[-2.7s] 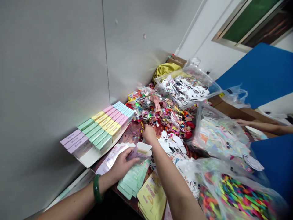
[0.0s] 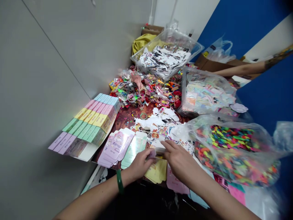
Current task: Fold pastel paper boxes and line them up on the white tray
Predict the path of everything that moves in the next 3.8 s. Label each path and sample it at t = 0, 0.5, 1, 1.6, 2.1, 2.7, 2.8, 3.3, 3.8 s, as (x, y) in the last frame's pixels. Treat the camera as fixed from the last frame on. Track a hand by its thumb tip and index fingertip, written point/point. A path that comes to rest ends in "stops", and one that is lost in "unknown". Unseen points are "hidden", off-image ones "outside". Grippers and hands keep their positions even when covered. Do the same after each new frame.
purple paper box: (155, 153) (158, 154) (157, 151) (156, 157) (157, 159) (160, 157) (159, 158) (149, 158) (62, 152)
left hand: (155, 159)/(156, 158) (155, 159)/(157, 152) (155, 153)/(158, 149) (157, 160)/(157, 152) (154, 162)/(158, 160) (157, 159)/(159, 158) (155, 161)/(158, 161) (144, 163)/(148, 154) (61, 162)/(61, 153)
right hand: (169, 155)/(164, 157) (167, 156)/(165, 151) (161, 153)/(159, 152) (163, 162)/(160, 156) (166, 164)/(162, 159) (167, 163)/(162, 159) (167, 164)/(162, 160) (159, 162)/(153, 154) (75, 141)/(62, 144)

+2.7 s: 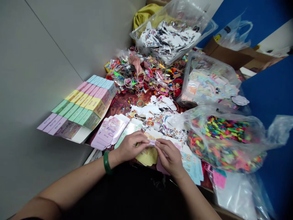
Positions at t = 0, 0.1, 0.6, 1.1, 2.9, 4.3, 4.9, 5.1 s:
purple paper box: (152, 143) (151, 144) (140, 143) (47, 133) hidden (62, 130) stops
purple paper box: hidden hidden hidden hidden (128, 148) (127, 150) (166, 144) (162, 145)
left hand: (149, 144)/(151, 144) (146, 146)/(150, 146) (135, 147)/(140, 139) (50, 142)/(49, 133) (126, 147)/(140, 142) (131, 124)/(126, 130) (175, 143)/(173, 137) (170, 145)/(169, 139)
right hand: (158, 149)/(154, 145) (158, 150)/(154, 146) (151, 147)/(145, 139) (63, 123)/(49, 124) (136, 139)/(135, 140) (138, 132)/(138, 130) (178, 127)/(173, 127) (174, 125)/(169, 126)

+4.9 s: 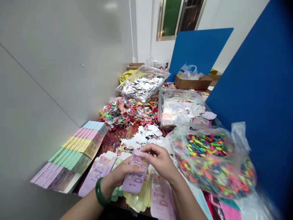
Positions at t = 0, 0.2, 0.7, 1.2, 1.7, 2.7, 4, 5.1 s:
purple paper box: (136, 172) (132, 173) (107, 177) (123, 171) (123, 162) (122, 166) (114, 163) (123, 164)
orange printed card: hidden hidden hidden hidden hidden (152, 118) (116, 154) (125, 157)
left hand: (144, 169)/(145, 164) (139, 172)/(142, 167) (116, 176)/(122, 167) (119, 173)/(124, 167) (120, 165)/(122, 155) (120, 166)/(121, 156) (113, 163)/(115, 155) (122, 166)/(123, 158)
right hand: (141, 153)/(141, 154) (138, 151)/(136, 153) (113, 162)/(109, 158) (129, 148)/(129, 151) (167, 118)/(167, 114) (158, 113)/(160, 113) (145, 151)/(144, 142) (191, 140)/(190, 143)

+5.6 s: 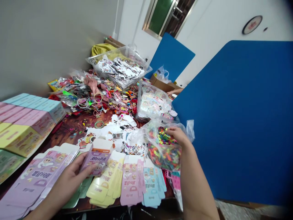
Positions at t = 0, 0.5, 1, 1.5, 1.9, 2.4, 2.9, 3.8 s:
purple paper box: (97, 159) (110, 159) (103, 160) (104, 160) (104, 162) (94, 159) (81, 155) (69, 155)
orange printed card: (101, 150) (115, 152) (108, 150) (108, 150) (109, 152) (96, 147) (85, 144) (73, 145)
left hand: (95, 162)/(93, 151) (110, 164)/(111, 153) (104, 161)/(105, 151) (103, 162)/(104, 151) (104, 163)/(105, 153) (94, 159)/(97, 149) (78, 156)/(82, 147) (65, 158)/(71, 150)
right hand: (164, 132)/(168, 135) (124, 143)/(124, 145) (161, 132)/(162, 134) unknown

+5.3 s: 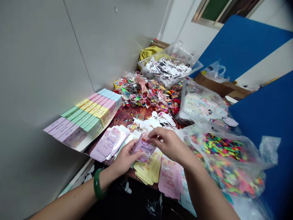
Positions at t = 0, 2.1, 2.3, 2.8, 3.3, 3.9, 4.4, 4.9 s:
purple paper box: (145, 149) (152, 153) (152, 155) (152, 155) (151, 157) (148, 156) (73, 141) (74, 135)
right hand: (154, 140)/(147, 140) (161, 154)/(159, 151) (157, 157)/(155, 156) (158, 159)/(154, 154) (156, 161)/(153, 158) (160, 165)/(154, 155) (83, 136)/(72, 132) (87, 131)/(79, 130)

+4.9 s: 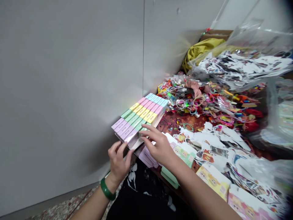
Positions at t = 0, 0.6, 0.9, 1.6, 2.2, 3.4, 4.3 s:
purple paper box: (160, 149) (160, 149) (160, 149) (160, 149) (168, 151) (215, 183) (212, 190)
left hand: (130, 154)/(129, 146) (140, 175)/(140, 177) (134, 173)/(129, 175) (167, 159)/(162, 140) (172, 156)/(171, 144) (219, 176)/(201, 148) (221, 194)/(223, 184)
right hand: (146, 137)/(140, 134) (176, 140)/(174, 140) (169, 136)/(168, 134) (185, 143)/(183, 144) (175, 143)/(176, 150) (224, 170)/(217, 158) (227, 182)/(221, 175)

